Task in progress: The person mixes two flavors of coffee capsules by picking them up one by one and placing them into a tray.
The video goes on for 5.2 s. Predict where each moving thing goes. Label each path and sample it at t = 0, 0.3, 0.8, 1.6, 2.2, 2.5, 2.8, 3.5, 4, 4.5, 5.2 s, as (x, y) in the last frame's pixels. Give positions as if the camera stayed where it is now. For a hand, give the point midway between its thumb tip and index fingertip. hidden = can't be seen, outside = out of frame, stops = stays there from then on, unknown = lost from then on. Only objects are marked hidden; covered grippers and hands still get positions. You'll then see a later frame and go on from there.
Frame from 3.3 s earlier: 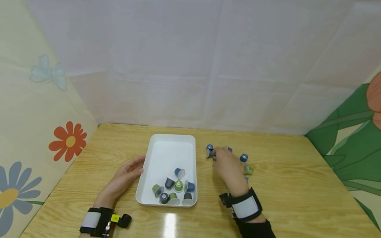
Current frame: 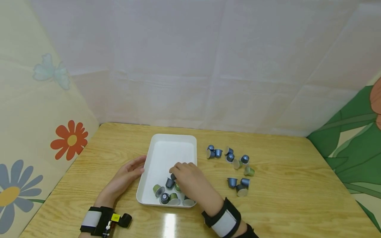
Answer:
right hand: (180, 177) (179, 180) (179, 181) (183, 175) (195, 168) (201, 168) (207, 169) (215, 174) (225, 176) (233, 182) (239, 183)

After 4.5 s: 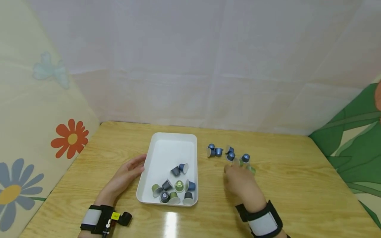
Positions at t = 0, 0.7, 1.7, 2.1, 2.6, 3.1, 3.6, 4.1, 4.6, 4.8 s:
blue coffee capsule: hidden (230, 179) (225, 167) (220, 156) (212, 151) (204, 151) (196, 151) (190, 153) (181, 160) (177, 164)
right hand: (234, 181) (239, 182) (231, 167) (225, 157) (216, 151) (209, 151) (201, 152) (194, 153) (186, 161) (183, 164)

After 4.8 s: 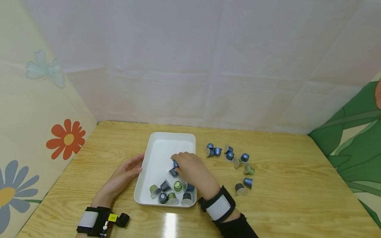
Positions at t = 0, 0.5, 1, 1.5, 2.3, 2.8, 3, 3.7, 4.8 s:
right hand: (181, 165) (177, 168) (178, 169) (177, 169) (183, 171) (194, 183) (199, 186) (223, 189) (250, 196)

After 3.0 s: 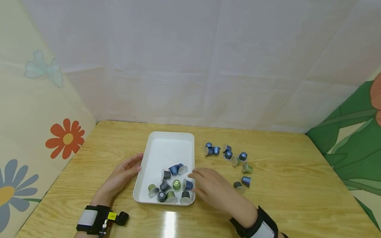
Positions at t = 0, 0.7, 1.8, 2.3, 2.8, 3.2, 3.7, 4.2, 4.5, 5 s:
dark gray coffee capsule: (239, 187) hidden (241, 192) (243, 193) (241, 190) (237, 188) (224, 185) (211, 179) (201, 176) (188, 172)
right hand: (198, 184) (221, 187) (248, 194) (248, 194) (247, 193) (242, 189) (229, 186) (217, 180) (207, 177) (196, 173)

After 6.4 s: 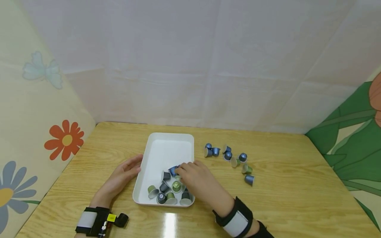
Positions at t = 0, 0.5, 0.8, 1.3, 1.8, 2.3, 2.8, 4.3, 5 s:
right hand: (185, 177) (185, 180) (185, 182) (186, 182) (188, 179) (201, 168) (213, 163) (234, 162) (239, 162)

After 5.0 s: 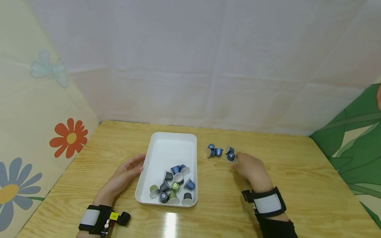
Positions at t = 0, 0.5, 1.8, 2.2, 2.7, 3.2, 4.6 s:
green coffee capsule: (236, 161) (235, 163) (236, 156) (233, 151) (228, 149) (215, 153) (186, 172)
right hand: (242, 163) (243, 166) (242, 162) (239, 154) (234, 151) (223, 155) (194, 178)

